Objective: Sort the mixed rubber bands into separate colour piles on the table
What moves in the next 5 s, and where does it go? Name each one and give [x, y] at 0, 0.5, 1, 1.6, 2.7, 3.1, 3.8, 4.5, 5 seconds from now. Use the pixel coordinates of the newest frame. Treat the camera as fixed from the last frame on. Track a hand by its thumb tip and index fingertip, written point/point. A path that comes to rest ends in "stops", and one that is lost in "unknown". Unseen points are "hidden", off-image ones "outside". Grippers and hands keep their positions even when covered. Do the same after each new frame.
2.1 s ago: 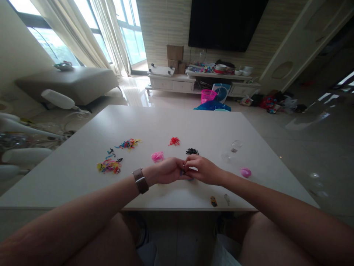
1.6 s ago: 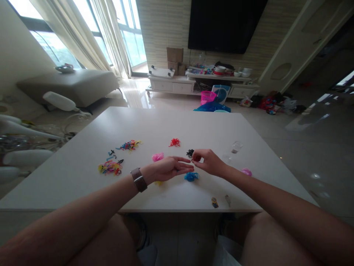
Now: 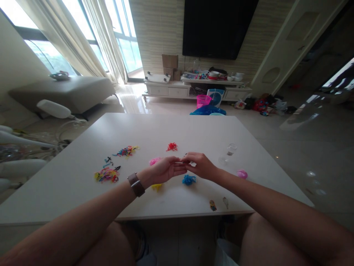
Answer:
left hand: [180, 161]/[186, 161] [166, 139]/[187, 144] [166, 137]/[190, 142] [164, 140]/[191, 142] [166, 141]/[194, 143] stops
right hand: [185, 164]/[182, 166] [187, 162]/[184, 164] [183, 179]/[186, 181] [180, 184]/[188, 186] [181, 184]/[186, 185] [182, 184]/[186, 185] [182, 183]/[187, 186] stops

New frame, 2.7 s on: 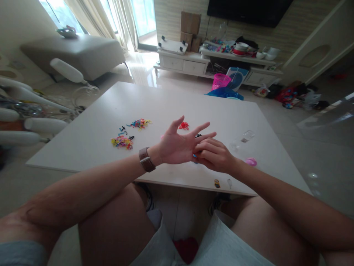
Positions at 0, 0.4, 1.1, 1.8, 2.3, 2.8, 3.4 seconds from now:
left hand: [184, 116]/[211, 123] [185, 116]/[212, 122] [185, 116]/[213, 122] [185, 117]/[215, 121] [183, 115]/[214, 120] [181, 136]/[196, 113] [176, 145]/[196, 115]
right hand: [194, 160]/[198, 161] [194, 160]/[198, 162] [194, 159]/[199, 162] [195, 158]/[199, 163] [196, 158]/[199, 162] [208, 139]/[206, 140] [203, 139]/[202, 142]

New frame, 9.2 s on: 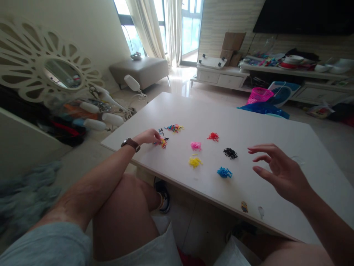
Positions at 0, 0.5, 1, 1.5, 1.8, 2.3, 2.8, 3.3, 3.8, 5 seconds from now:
blue rubber band: hidden hidden [167, 137] [216, 160] [222, 160] [224, 162] [225, 168] hidden hidden hidden
pink rubber band: hidden hidden hidden [214, 159] [220, 160] [222, 161] [220, 163] [222, 163] [220, 163] [217, 157]
left hand: [161, 142]/[159, 142] [164, 138]/[162, 137] [172, 137]/[170, 135] [216, 163]/[214, 158] [223, 164]/[221, 160] [224, 165]/[221, 159] [222, 164]/[220, 161] [223, 165]/[222, 160] [222, 167]/[225, 158] [219, 158]/[216, 152]
right hand: [252, 164]/[249, 151] [244, 164]/[239, 159] [236, 168]/[230, 165] [217, 164]/[218, 161] [223, 162]/[222, 162] [226, 164]/[225, 165] [229, 170]/[226, 170] [226, 162]/[223, 162] [221, 165]/[217, 164] [235, 155]/[232, 153]

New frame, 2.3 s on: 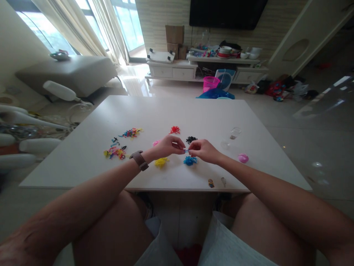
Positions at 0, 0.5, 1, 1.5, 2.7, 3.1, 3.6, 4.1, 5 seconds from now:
pink rubber band: [185, 151] [183, 154] [185, 153] [183, 154] [180, 149] [160, 140] [159, 142] hidden hidden
left hand: [187, 154]/[184, 150] [185, 154]/[184, 151] [186, 155]/[186, 150] [185, 157]/[187, 147] [181, 149]/[178, 145] [161, 141]/[159, 138] [158, 142]/[157, 142] [158, 156]/[158, 155] [158, 150]/[158, 151]
right hand: [189, 153]/[189, 154] [195, 157]/[193, 158] [190, 151]/[187, 151] [186, 155]/[182, 155] [199, 141]/[196, 140] [198, 143]/[195, 142] [197, 143]/[195, 144] [197, 145]/[195, 146] [196, 146]/[195, 147]

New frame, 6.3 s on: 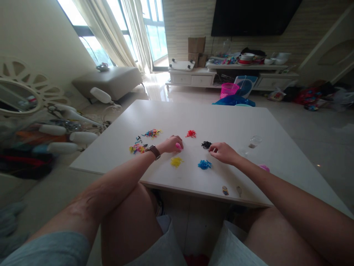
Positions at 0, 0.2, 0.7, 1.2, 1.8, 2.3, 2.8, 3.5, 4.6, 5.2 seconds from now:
left hand: [180, 151]/[183, 149] [179, 149]/[182, 146] [153, 135]/[151, 134] [146, 149]/[146, 147] [146, 145]/[146, 143] [145, 147]/[144, 144] [146, 147]/[146, 144] [146, 151]/[146, 148] [148, 151]/[145, 149] [148, 148]/[147, 148]

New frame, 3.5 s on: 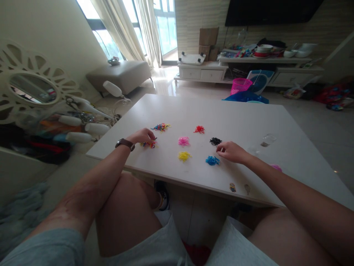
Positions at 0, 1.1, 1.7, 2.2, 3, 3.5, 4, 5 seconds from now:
light pink rubber band: hidden hidden hidden hidden [160, 145] [186, 152] [203, 151] [207, 151]
left hand: [154, 144]/[154, 141] [156, 144]/[154, 142] [156, 141]/[155, 141] [157, 143]/[156, 143] [160, 147]/[159, 147] [184, 153]/[183, 154] [202, 152]/[200, 153] [206, 154]/[205, 151]
right hand: [219, 153]/[217, 154] [219, 154]/[217, 156] [218, 155]/[217, 156] [218, 155]/[217, 157] [217, 151]/[215, 153] [215, 223]/[217, 231] unknown

